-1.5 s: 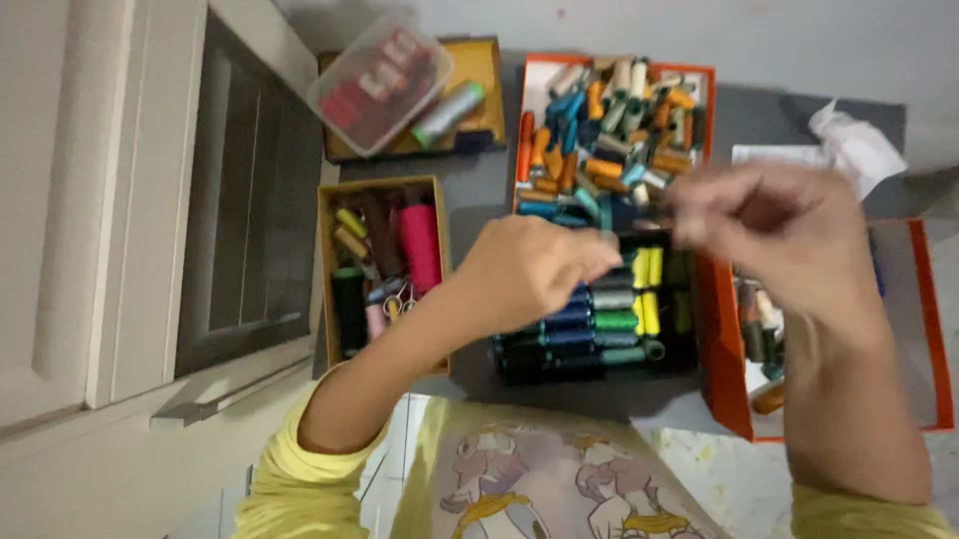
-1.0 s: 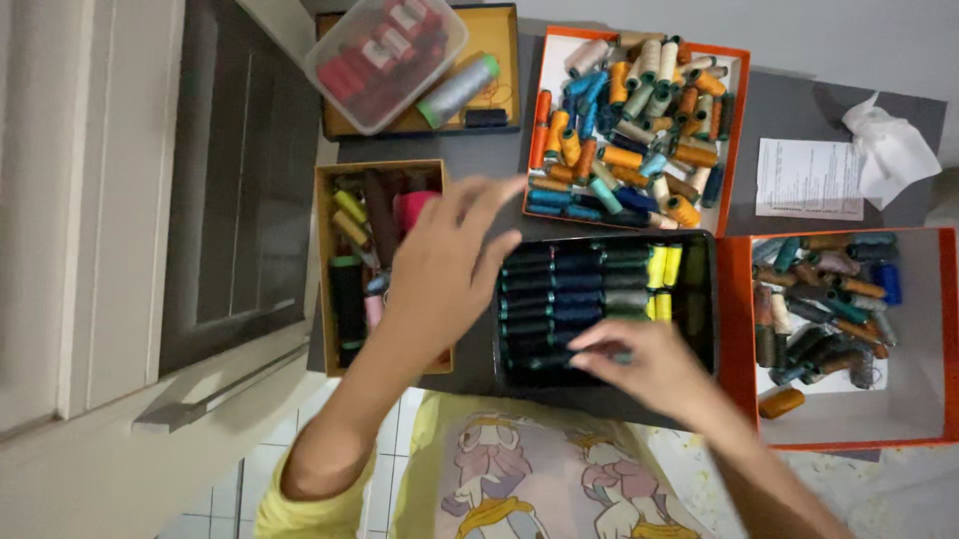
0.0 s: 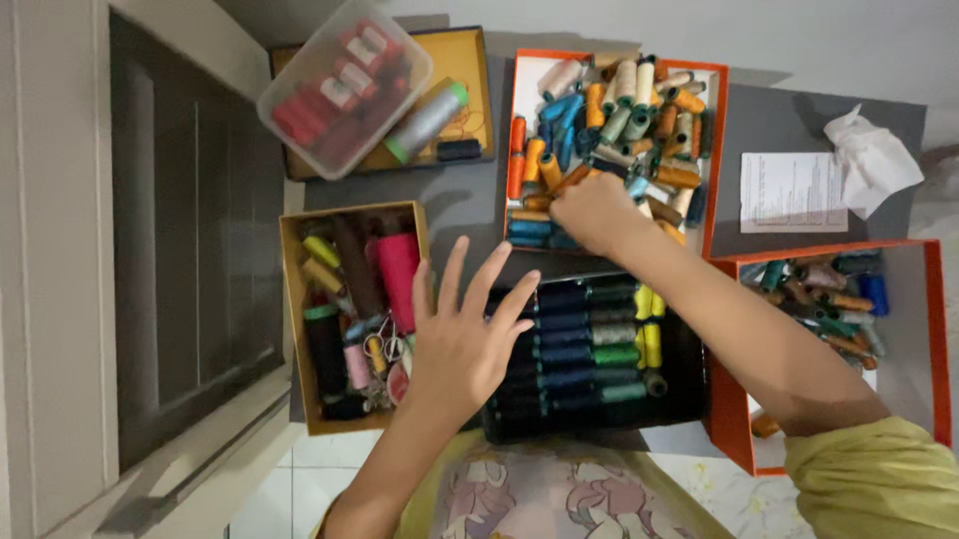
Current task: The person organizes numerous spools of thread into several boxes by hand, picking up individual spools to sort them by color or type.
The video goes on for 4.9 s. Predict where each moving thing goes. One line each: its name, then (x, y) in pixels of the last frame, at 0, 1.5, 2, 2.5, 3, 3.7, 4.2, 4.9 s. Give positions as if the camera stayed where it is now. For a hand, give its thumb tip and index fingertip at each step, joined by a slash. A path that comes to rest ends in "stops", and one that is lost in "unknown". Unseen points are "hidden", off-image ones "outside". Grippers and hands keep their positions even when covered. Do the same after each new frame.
navy thread spool: hidden hidden hidden (661, 172) (572, 301) (561, 299) stops
bright orange thread spool: (533, 159) (533, 159) (533, 159) (533, 159) (533, 159) (533, 159) (538, 162) (528, 201)
left hand: (530, 326)/(533, 277) (516, 296)/(512, 255) (527, 277)/(526, 237) (534, 269)/(537, 227) (522, 280)/(522, 237) (497, 266)/(493, 226) (496, 261)/(492, 223) (491, 254)/(486, 216)
right hand: (577, 221)/(582, 217) (584, 288)/(593, 277) (629, 174)/(629, 163) (667, 196)/(664, 182) (606, 319)/(600, 293) (631, 172)/(627, 158) (541, 161)/(545, 146) (719, 151)/(712, 130)

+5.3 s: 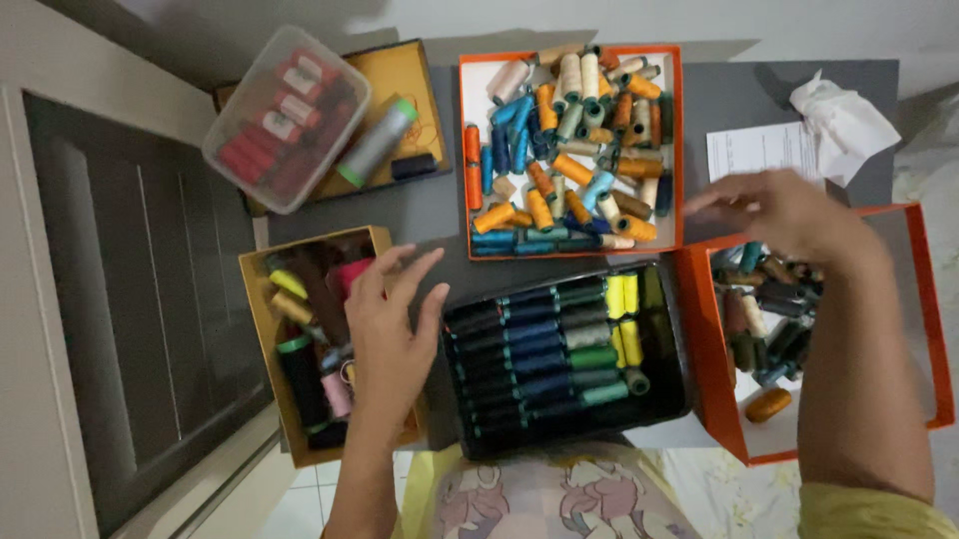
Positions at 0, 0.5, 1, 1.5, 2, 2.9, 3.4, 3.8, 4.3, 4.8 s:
royal blue thread spool: (589, 223) (589, 223) (589, 223) (589, 223) (589, 223) (589, 223) (589, 223) (597, 231) (716, 194) (765, 192)
left hand: (444, 289)/(435, 252) (461, 291)/(453, 255) (465, 302)/(459, 269) (477, 312)/(475, 280) (549, 316)/(552, 282) (513, 338)/(507, 302) (467, 322)/(457, 286) (479, 297)/(470, 262) (470, 295)/(460, 259) (685, 301)/(669, 208)
right hand: (711, 214)/(687, 206) (733, 231)/(716, 207) (764, 306)/(755, 284) (920, 356)/(922, 329) outside (828, 314)/(830, 277) (714, 254)/(697, 216) (618, 235)/(615, 218) (717, 230)/(717, 198) (798, 203)/(765, 188)

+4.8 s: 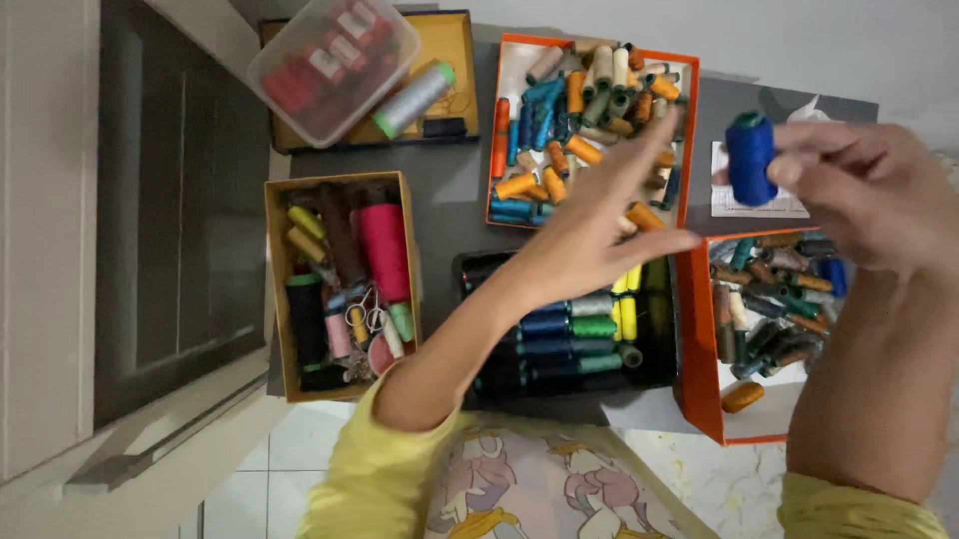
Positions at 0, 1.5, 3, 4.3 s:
royal blue thread spool: (751, 159) (552, 366) (561, 369) (561, 369)
bright orange thread spool: (515, 186) (515, 186) (514, 107) hidden
orange thread spool: (584, 151) (584, 151) (634, 146) (792, 28)
left hand: (680, 234)/(672, 149) (503, 249)/(499, 202) (514, 127)/(516, 42) (620, 203)/(630, 215)
right hand: (779, 165)/(751, 156) (570, 382)/(562, 357) (642, 174)/(632, 122) (899, 48)/(846, 17)

